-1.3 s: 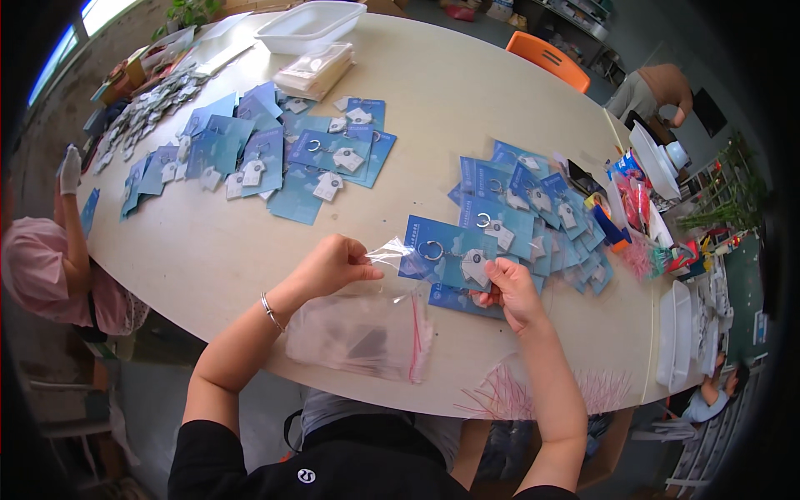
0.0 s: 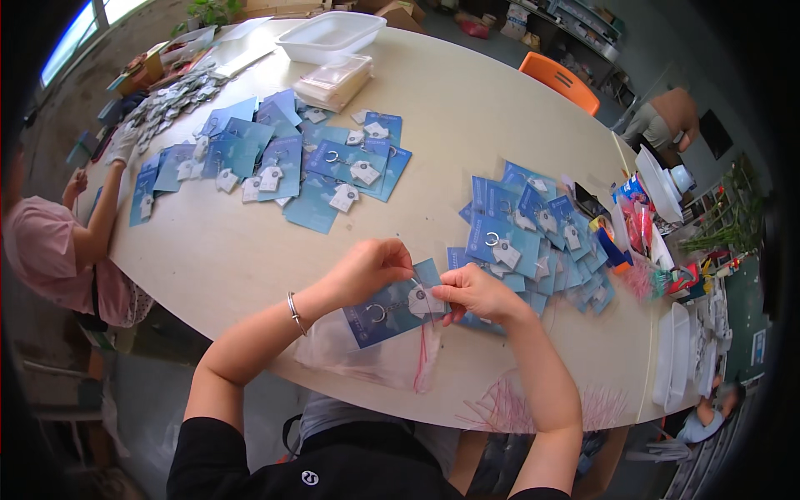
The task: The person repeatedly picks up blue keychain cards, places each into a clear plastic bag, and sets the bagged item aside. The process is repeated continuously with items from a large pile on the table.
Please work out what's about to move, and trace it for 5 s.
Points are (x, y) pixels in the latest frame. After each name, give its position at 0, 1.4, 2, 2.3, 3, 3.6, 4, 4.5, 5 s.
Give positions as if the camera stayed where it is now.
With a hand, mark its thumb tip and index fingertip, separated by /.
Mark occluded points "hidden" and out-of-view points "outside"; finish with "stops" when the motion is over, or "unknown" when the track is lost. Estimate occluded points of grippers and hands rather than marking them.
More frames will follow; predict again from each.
blue keychain card: (392, 306) (478, 259) (504, 241) stops
blue keychain card: (318, 203) (318, 203) (312, 206) (360, 232) (370, 238) (445, 297) (429, 309) (389, 300) (360, 338)
clear plastic bag: (392, 306) (480, 259) (504, 241) stops
clear plastic bag: hidden hidden hidden hidden (392, 295) (393, 292) (402, 315) (387, 304) (357, 339)
left hand: (406, 275)/(404, 271) (402, 294)/(396, 262) (380, 312)/(389, 304) (371, 304)/(395, 301) (390, 300)/(390, 297) (390, 296)/(383, 295) (390, 300)/(387, 296) (389, 273)/(387, 275) (423, 288)/(421, 277)
right hand: (432, 290)/(432, 304) (510, 279)/(512, 281) (310, 245)/(308, 222) (386, 237)/(385, 227) (390, 260)/(410, 243) (476, 292)/(468, 280) (448, 297)/(436, 286) (423, 285)/(416, 276) (401, 303)/(400, 300)

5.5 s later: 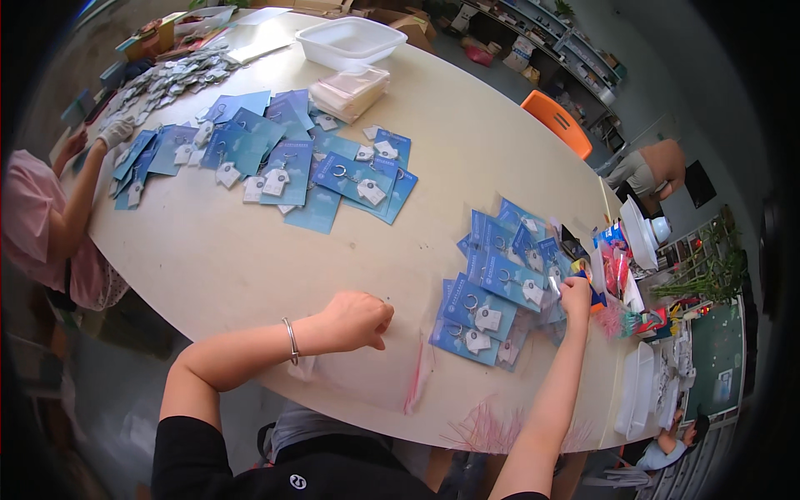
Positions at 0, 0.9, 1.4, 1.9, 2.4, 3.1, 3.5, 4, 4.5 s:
blue keychain card: (354, 181) (429, 239) (454, 322) (452, 321) (453, 298) (412, 325) (373, 341) (438, 315) (506, 289)
clear plastic bag: hidden (386, 331) (388, 329) (389, 319) (384, 322) (381, 334) (369, 341) (437, 315) (506, 289)
left hand: (376, 346)/(378, 327) (379, 327)/(370, 322) (381, 319)/(383, 315) (384, 318)/(372, 319) (385, 317)/(369, 318) (390, 316)/(384, 311) (395, 308)/(393, 305) (433, 321)/(440, 295) (381, 344)/(385, 315)
right hand: (558, 284)/(560, 279) (445, 256)/(451, 240) (472, 334)/(475, 315) (473, 333)/(475, 310) (477, 311)/(477, 291) (434, 323)/(429, 301) (397, 327)/(394, 313) (455, 312)/(460, 316) (427, 216)/(438, 193)

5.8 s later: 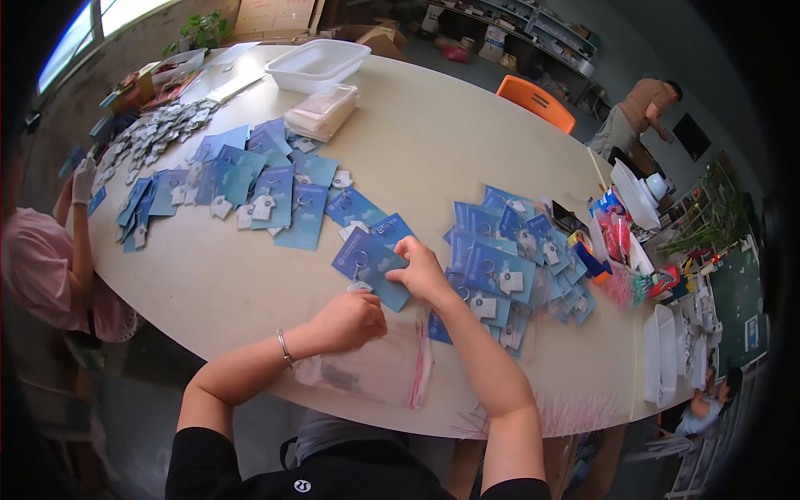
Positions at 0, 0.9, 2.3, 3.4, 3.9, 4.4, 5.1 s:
blue keychain card: (372, 267) (401, 257) (387, 332) (510, 270) (512, 301) stops
blue keychain card: (392, 232) (392, 232) (392, 232) (392, 232) (390, 251) (403, 225) (427, 276)
clear plastic bag: hidden (390, 290) (380, 335) (512, 270) (512, 301) stops
clear plastic bag: hidden hidden hidden hidden hidden (395, 318) (381, 307)
left hand: (379, 333)/(378, 331) (368, 289)/(369, 286) (381, 312)/(380, 301) (387, 334)/(381, 304) (379, 329)/(387, 325) (381, 311)/(376, 305) (378, 301)/(371, 303)
right hand: (386, 274)/(398, 252) (406, 282)/(410, 253) (402, 323)/(378, 278) (545, 275)/(546, 275) (395, 267)/(414, 239) (417, 234)/(411, 228) (452, 291)/(438, 264)

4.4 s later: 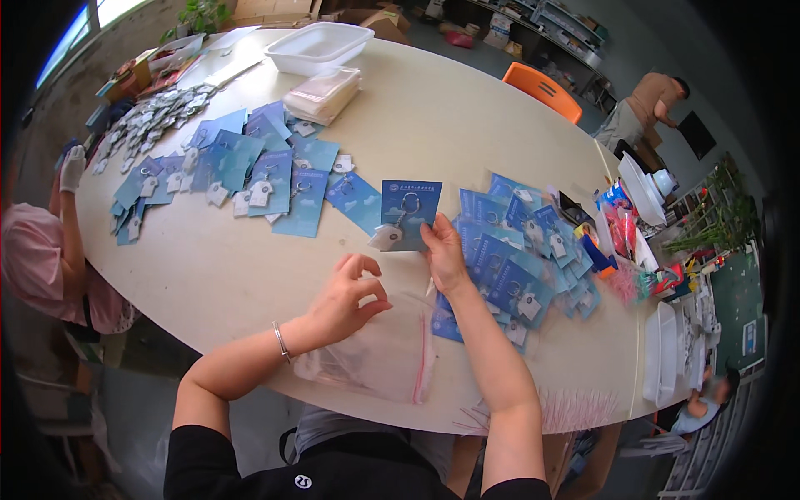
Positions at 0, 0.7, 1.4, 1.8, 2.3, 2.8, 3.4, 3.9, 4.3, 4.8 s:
blue keychain card: (409, 215) (432, 270) (434, 304) (431, 310) (390, 337) (382, 341) (513, 234) (533, 246) stops
blue keychain card: (356, 200) (356, 200) (356, 200) (356, 200) (356, 200) (356, 200) (356, 200) (374, 202) (422, 184) (426, 252)
clear plastic bag: (398, 312) (383, 300) (382, 313) (387, 325) (384, 338) (382, 341) (513, 234) (533, 246) stops
left hand: (382, 303)/(377, 297) (379, 292)/(372, 294) (380, 309)/(373, 307) (383, 310)/(385, 298) (397, 305)/(396, 301) (427, 308)/(431, 293) (374, 328)/(376, 308) (379, 310)/(381, 308) (383, 300)/(381, 298) (379, 296)/(374, 297)
right hand: (420, 222)/(414, 215) (456, 282)/(441, 254) (457, 298)/(426, 279) (446, 300)/(414, 280) (407, 320)/(387, 279) (421, 318)/(427, 319) (516, 235)/(521, 218) (377, 209)/(395, 200) (436, 192)/(431, 192) (430, 272)/(432, 244)

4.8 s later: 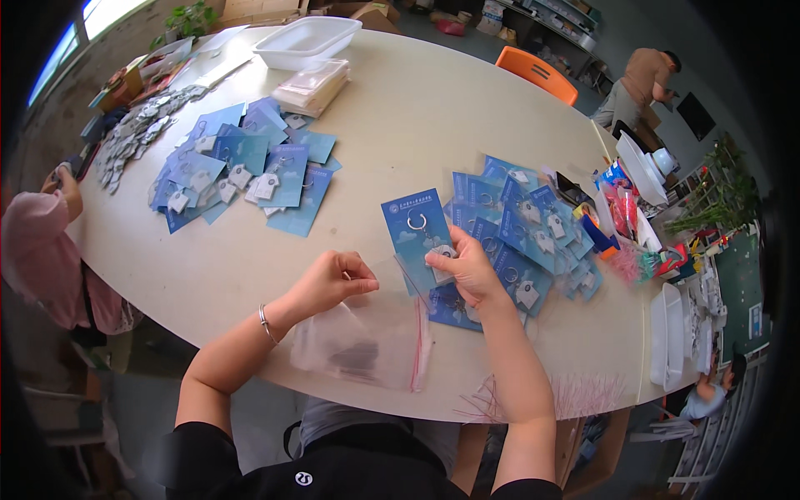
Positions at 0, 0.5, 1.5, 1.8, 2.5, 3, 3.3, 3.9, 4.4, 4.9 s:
blue keychain card: (419, 235) (437, 281) (373, 306) (349, 327) (533, 233) stops
blue keychain card: (284, 175) (284, 175) (284, 175) (284, 175) (284, 175) (276, 165) (323, 163) (445, 294) (419, 296) (388, 300)
clear plastic bag: (381, 292) (384, 288) (367, 308) (348, 327) (533, 233) stops
clear plastic bag: hidden hidden hidden hidden hidden hidden (371, 316) (382, 300) (365, 298) (367, 305)
left hand: (376, 282)/(372, 284) (377, 286)/(365, 287) (377, 283)/(377, 278) (388, 288)/(383, 282) (375, 326)/(378, 304) (380, 312)/(384, 295) (381, 311)/(384, 306) (374, 294)/(365, 290) (368, 299)/(371, 287) (377, 285)/(375, 276)
right hand: (427, 256)/(427, 228) (464, 297)/(445, 266) (406, 296)/(395, 285) (382, 308)/(378, 305) (584, 231)/(587, 221) (268, 189)/(310, 166) (334, 182)/(353, 160) (469, 305)/(457, 272) (438, 294)/(411, 271) (406, 290)/(378, 258)

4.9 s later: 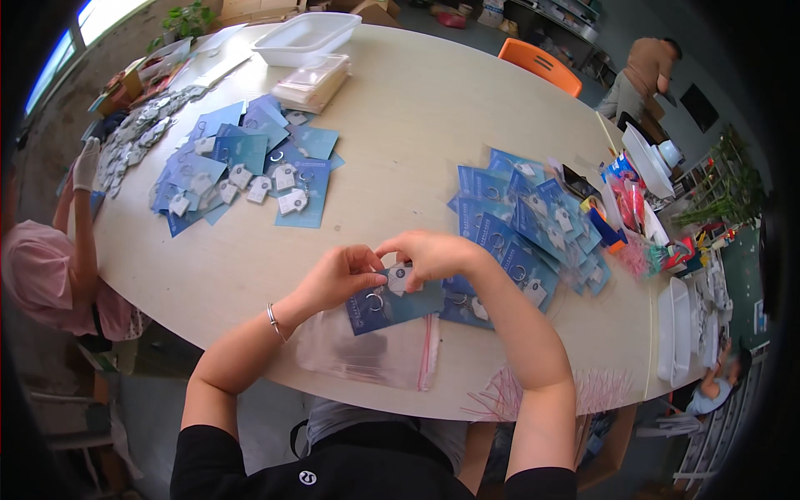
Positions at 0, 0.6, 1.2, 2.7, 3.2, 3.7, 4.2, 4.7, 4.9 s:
blue keychain card: (394, 300) (385, 300) (365, 309) (547, 211) stops
blue keychain card: (302, 194) (302, 194) (302, 194) (302, 194) (309, 183) (456, 274) (446, 290) (392, 307) (380, 290)
clear plastic bag: (372, 305) (376, 304) (363, 310) (547, 211) stops
clear plastic bag: hidden hidden hidden hidden hidden (393, 295) (383, 305) (370, 311) (371, 295)
left hand: (382, 284)/(380, 274) (379, 281)/(365, 274) (384, 274)/(375, 271) (382, 316)/(383, 299) (386, 308)/(390, 297) (383, 297)/(371, 294) (380, 294)/(372, 292) (387, 282)/(389, 272) (377, 266)/(375, 261)
right hand: (413, 288)/(383, 256) (412, 289)/(399, 258) (393, 294)/(378, 269) (576, 201)/(581, 193) (310, 194)/(343, 178) (479, 286)/(469, 256) (467, 295)/(441, 270) (406, 297)/(376, 260) (396, 281)/(391, 254)

